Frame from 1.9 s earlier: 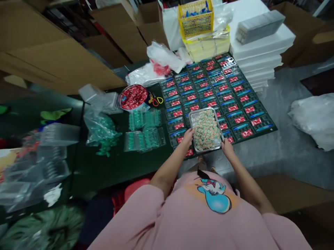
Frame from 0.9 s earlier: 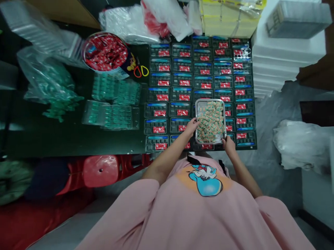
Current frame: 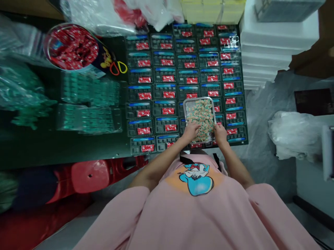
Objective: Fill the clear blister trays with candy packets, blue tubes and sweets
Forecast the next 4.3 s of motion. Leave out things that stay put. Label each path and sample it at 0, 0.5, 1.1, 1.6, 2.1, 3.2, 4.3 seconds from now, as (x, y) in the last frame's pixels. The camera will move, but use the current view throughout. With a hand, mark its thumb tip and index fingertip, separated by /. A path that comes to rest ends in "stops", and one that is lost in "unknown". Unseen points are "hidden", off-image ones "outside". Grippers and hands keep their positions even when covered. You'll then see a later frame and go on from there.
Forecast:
left hand: (200, 130)/(202, 127) (211, 129)/(213, 129) (205, 127)/(205, 126) (204, 128)/(205, 128) (204, 131)/(205, 129) (200, 129)/(200, 127) (200, 130)/(201, 126)
right hand: (215, 129)/(214, 128) (214, 130)/(212, 130) (211, 129)/(210, 128) (208, 130)/(208, 131) (205, 129)/(206, 130) (205, 125)/(204, 125) (205, 129)/(204, 128)

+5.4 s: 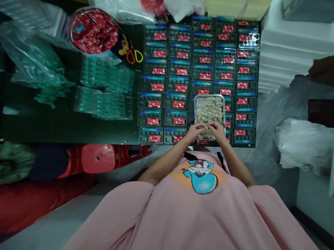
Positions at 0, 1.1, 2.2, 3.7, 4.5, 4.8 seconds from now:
left hand: (206, 130)/(206, 127) (147, 140)/(145, 140) (148, 140)/(148, 140) (204, 118)/(207, 117) (200, 119)/(200, 119) (204, 116)/(202, 115)
right hand: (209, 126)/(208, 126) (196, 133)/(197, 132) (199, 134)/(200, 132) (212, 125)/(211, 125) (207, 121)/(204, 121) (208, 116)/(208, 117)

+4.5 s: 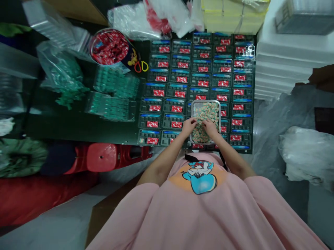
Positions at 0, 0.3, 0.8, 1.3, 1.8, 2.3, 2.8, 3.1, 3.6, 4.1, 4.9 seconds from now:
small wrapped sweet: hidden hidden hidden hidden hidden hidden hidden hidden hidden (196, 122) (140, 126)
left hand: (196, 123)/(197, 123) (200, 120)/(199, 120) (203, 121)/(201, 121) (203, 121)/(201, 121) (198, 124)/(196, 123) (201, 128)/(199, 126) (200, 127)/(198, 126) (197, 127)/(196, 123) (197, 126)/(196, 123) (197, 124)/(196, 122) (145, 128)/(144, 127)
right hand: (204, 125)/(201, 125) (204, 121)/(204, 121) (202, 122)/(204, 121) (203, 121)/(205, 120) (206, 126)/(204, 124) (204, 125)/(205, 126) (204, 126)/(203, 127) (207, 122)/(206, 121) (201, 122)/(202, 123) (199, 124)/(198, 124) (194, 123)/(195, 122)

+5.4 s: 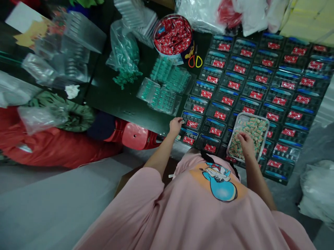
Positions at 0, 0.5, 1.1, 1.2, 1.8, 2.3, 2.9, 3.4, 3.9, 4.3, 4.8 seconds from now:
small wrapped sweet: hidden hidden hidden hidden hidden hidden hidden (243, 139) (200, 112) (188, 105) (187, 105)
left hand: (183, 122)/(184, 120) (182, 121)/(182, 121) (181, 117)/(181, 116) (191, 120)/(191, 118) (244, 144)/(243, 139) (245, 143)/(244, 136) (244, 144)/(242, 140) (240, 140)/(239, 136) (200, 113)/(198, 111) (187, 106)/(187, 105) (186, 107)/(186, 105)
right hand: (239, 135)/(238, 134) (246, 138)/(246, 138) (239, 143)/(239, 142) (238, 143)/(238, 142) (247, 143)/(246, 142) (246, 145)/(244, 140) (250, 140)/(249, 138) (244, 140)/(242, 138) (235, 134)/(233, 132) (231, 132)/(230, 131) (232, 133)/(231, 131)

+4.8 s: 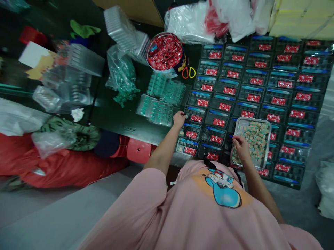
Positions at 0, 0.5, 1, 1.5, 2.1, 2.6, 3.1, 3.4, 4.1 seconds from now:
left hand: (185, 117)/(185, 114) (185, 116)/(184, 115) (183, 113)/(182, 111) (230, 141)/(232, 139) (248, 145)/(245, 142) (250, 145)/(248, 141) (252, 148)/(250, 143) (250, 145)/(246, 142) (250, 146)/(246, 141)
right hand: (234, 139)/(232, 138) (239, 142)/(238, 141) (247, 147)/(246, 145) (240, 146)/(238, 143) (248, 150)/(248, 144) (254, 148)/(252, 146) (253, 147)/(252, 145) (252, 148)/(252, 147) (251, 145)/(249, 144)

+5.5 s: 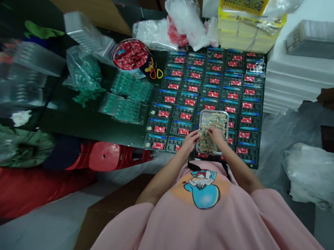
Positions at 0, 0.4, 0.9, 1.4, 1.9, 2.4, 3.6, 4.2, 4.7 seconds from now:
small wrapped sweet: hidden hidden hidden (199, 129) (155, 100) (160, 100) hidden (159, 98) (159, 98)
left hand: (199, 136)/(198, 131) (201, 137)/(199, 133) (206, 135)/(205, 132) (200, 130)/(198, 127) (156, 102)/(155, 101) (161, 102)/(163, 102) (159, 99)/(161, 97) (206, 130)/(209, 129) (210, 133)/(210, 132)
right hand: (208, 132)/(208, 132) (208, 132)/(207, 132) (209, 135)/(209, 135) (212, 135)/(211, 134) (204, 137)/(205, 137) (199, 142)/(201, 141) (214, 141)/(214, 141) (217, 134)/(216, 134) (216, 132)/(215, 132)

